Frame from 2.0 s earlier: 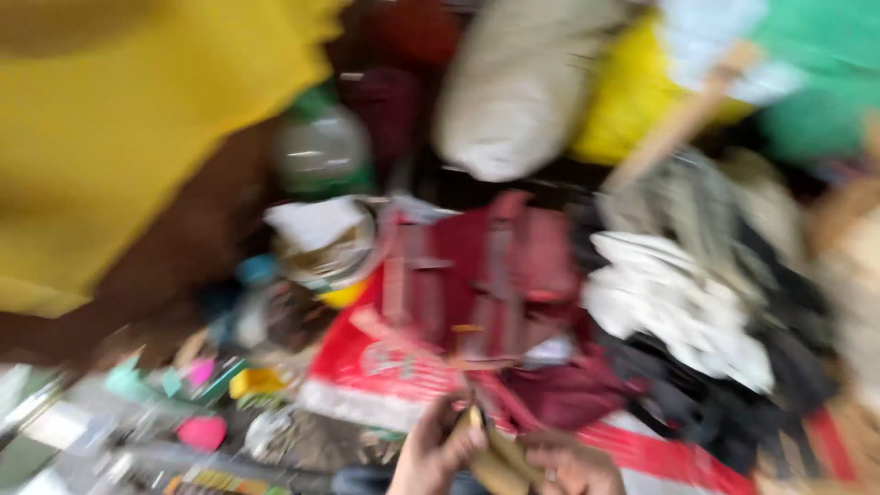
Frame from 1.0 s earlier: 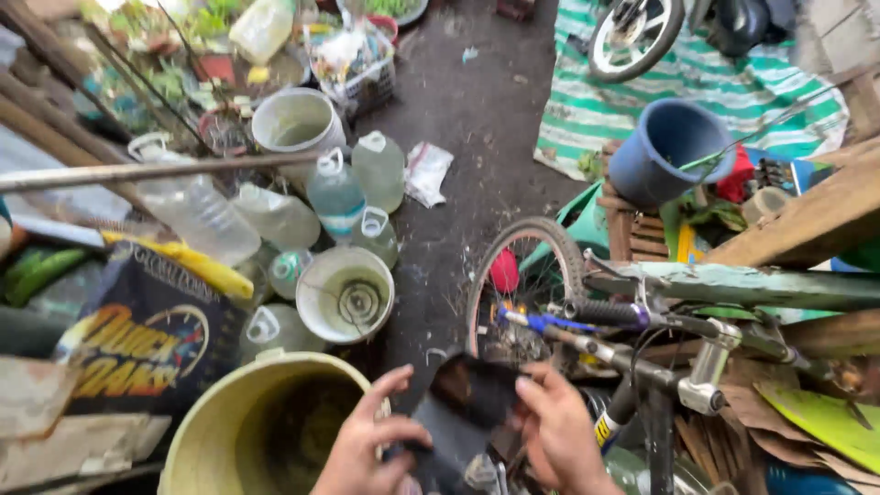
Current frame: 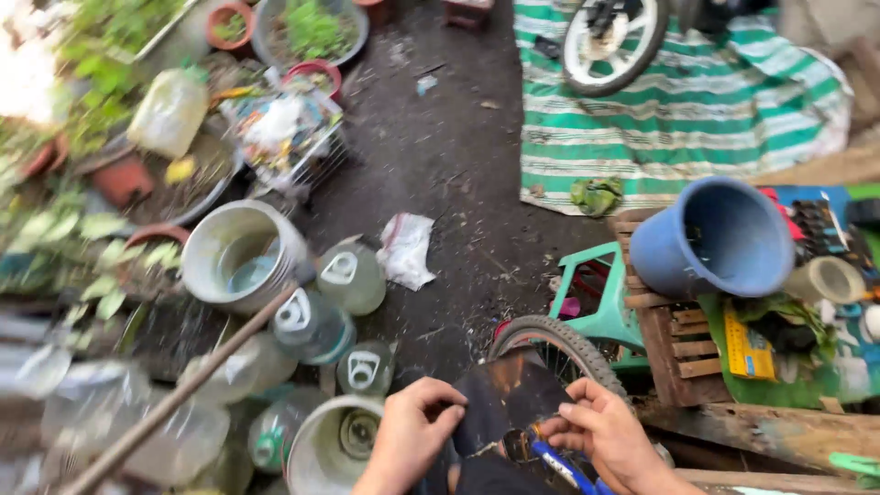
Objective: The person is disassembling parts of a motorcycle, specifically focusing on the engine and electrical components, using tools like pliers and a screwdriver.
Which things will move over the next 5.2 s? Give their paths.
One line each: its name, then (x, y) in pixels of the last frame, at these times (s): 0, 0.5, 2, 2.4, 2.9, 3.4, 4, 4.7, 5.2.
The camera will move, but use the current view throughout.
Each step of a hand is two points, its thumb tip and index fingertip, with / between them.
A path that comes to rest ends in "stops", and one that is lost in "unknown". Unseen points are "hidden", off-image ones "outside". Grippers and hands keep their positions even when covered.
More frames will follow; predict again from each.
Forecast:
large sandpaper sheet: (502, 419) (503, 227) outside outside outside outside outside outside outside
left hand: (457, 407)/(463, 401) (519, 196)/(510, 186) outside outside outside outside outside outside outside
right hand: (563, 396)/(565, 394) (555, 192)/(546, 192) outside outside outside outside outside outside outside

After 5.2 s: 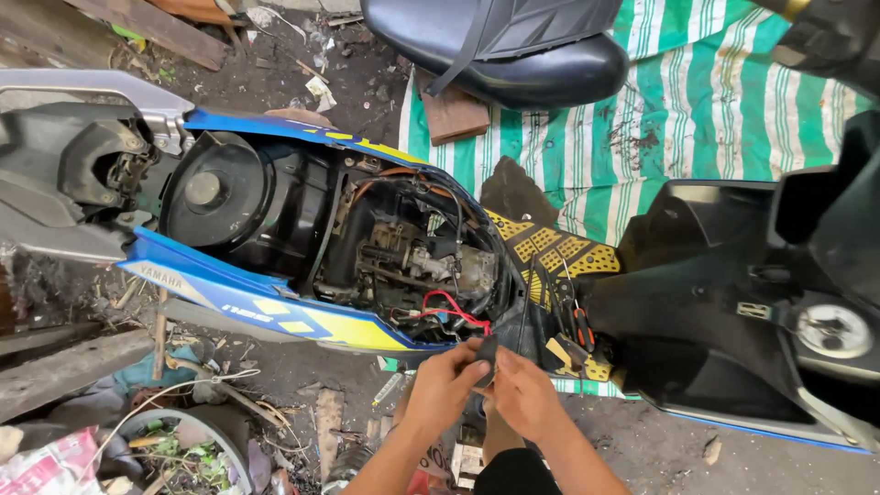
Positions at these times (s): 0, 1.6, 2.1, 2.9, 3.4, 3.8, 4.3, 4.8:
small sandpaper piece: (487, 357) hidden hidden hidden (463, 416) (457, 361) (406, 325) (409, 320)
left hand: (483, 363)/(481, 380) (394, 244)/(389, 248) (395, 260)/(387, 264) (409, 245)/(401, 254) (400, 240)/(392, 238) (401, 248)/(397, 255) (403, 250)/(396, 247) (378, 252)/(374, 257)

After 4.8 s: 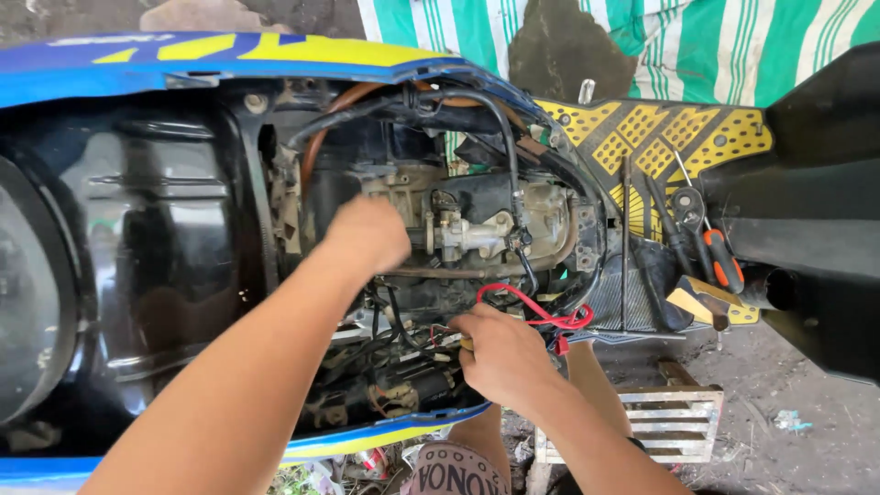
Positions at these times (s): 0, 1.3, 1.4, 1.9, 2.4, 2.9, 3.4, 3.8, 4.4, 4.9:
small sandpaper piece: (466, 344) hidden hidden hidden hidden hidden hidden hidden hidden (666, 386)
sheathed cable with metal ring terminal: hidden hidden hidden hidden hidden hidden hidden hidden (526, 317) (613, 403)
left hand: (384, 237)/(380, 240) (428, 329)/(431, 281) (419, 318)/(434, 275) (413, 307)/(406, 297) (411, 293)/(408, 303) (408, 294)/(401, 303) (441, 313)/(432, 309) (461, 337)/(452, 312) (543, 397)/(548, 356) (662, 447)/(662, 423)
right hand: (468, 349)/(454, 328) (471, 362)/(457, 319) (459, 350)/(451, 293) (453, 341)/(448, 297) (459, 349)/(451, 298) (457, 341)/(449, 296) (461, 356)/(455, 306) (515, 357)/(485, 320) (628, 382)/(597, 357) (644, 399)/(624, 374)

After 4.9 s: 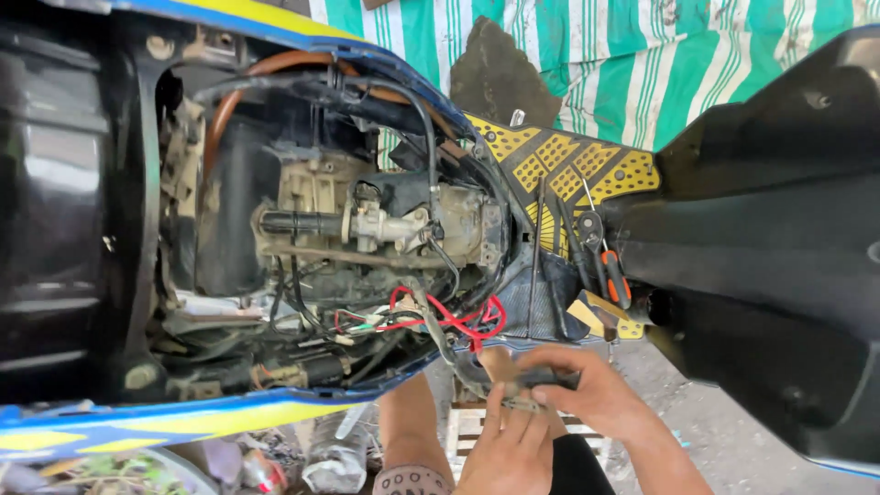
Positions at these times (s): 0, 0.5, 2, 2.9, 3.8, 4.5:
small sandpaper piece: (553, 378) (574, 400) (560, 374) (559, 398) (559, 400) (578, 381)
sheathed cable with metal ring terminal: (506, 395) (516, 397) (528, 377) (532, 385) (532, 385) (535, 375)
left hand: (544, 435)/(547, 412) (511, 406)/(488, 359) (528, 396)/(511, 389) (531, 397)/(527, 387) (532, 399)/(526, 387) (524, 393)/(525, 383)
right hand: (533, 390)/(518, 368) (549, 397)/(543, 390) (547, 355)/(534, 358) (546, 379)/(541, 387) (547, 380)/(540, 389) (549, 370)/(542, 372)

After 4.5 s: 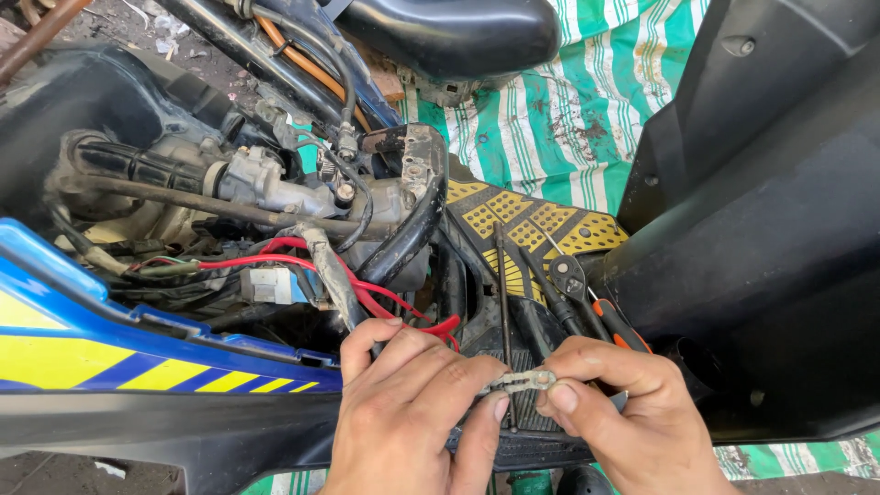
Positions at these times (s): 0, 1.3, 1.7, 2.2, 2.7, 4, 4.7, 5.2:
small sandpaper piece: (616, 401) hidden (594, 417) (588, 391) (591, 377) (598, 365) (540, 347) (528, 328)
sheathed cable with metal ring terminal: (523, 381) (529, 422) (521, 406) (518, 390) (527, 382) (514, 333) (515, 338) (508, 319)
left hand: (501, 390)/(501, 380) (507, 401)/(507, 408) (531, 420)/(535, 358) (510, 387)/(517, 396) (526, 382)/(511, 364) (493, 343)/(495, 361) (500, 352)/(488, 377) (490, 335)/(481, 368)
right hand: (550, 387)/(540, 405) (575, 424)/(530, 391) (534, 417)/(535, 409) (618, 373)/(531, 330) (553, 386)/(554, 342) (590, 346)/(558, 354) (530, 345)/(543, 366) (520, 332)/(555, 354)

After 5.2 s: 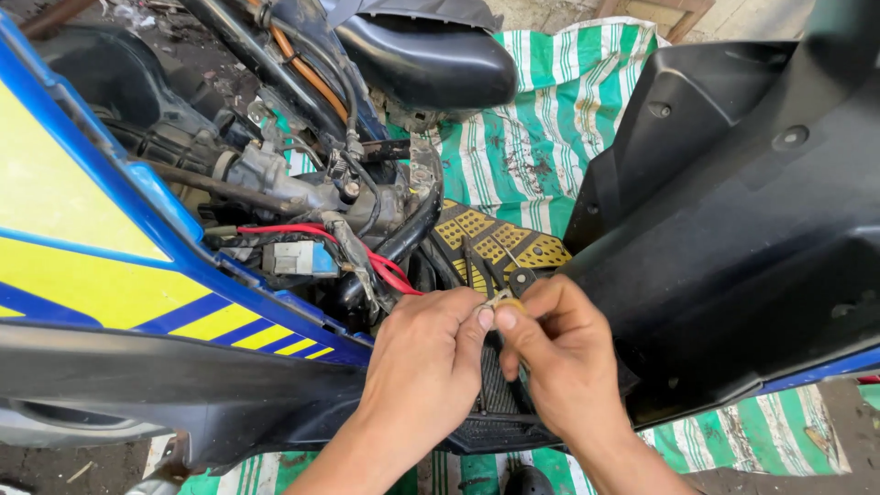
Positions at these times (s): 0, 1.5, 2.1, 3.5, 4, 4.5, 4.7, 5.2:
small sandpaper piece: (510, 308) (489, 332) (495, 335) (549, 282) (472, 173) (443, 170) (437, 165) (437, 162)
sheathed cable with metal ring terminal: (495, 300) (416, 197) hidden (434, 205) (428, 184) (419, 182) (415, 176) (416, 173)
left hand: (480, 312)/(471, 341) (398, 186)/(398, 213) (388, 176)/(381, 201) (416, 222)/(405, 229) (417, 205)/(399, 196) (423, 194)/(404, 189) (407, 205)/(408, 202) (408, 200)/(411, 202)
right hand: (504, 311)/(531, 328) (497, 331)/(489, 325) (499, 330)/(497, 322) (546, 282)/(545, 269) (463, 176)/(454, 155) (462, 200)/(423, 171) (453, 196)/(417, 162) (461, 192)/(419, 164)

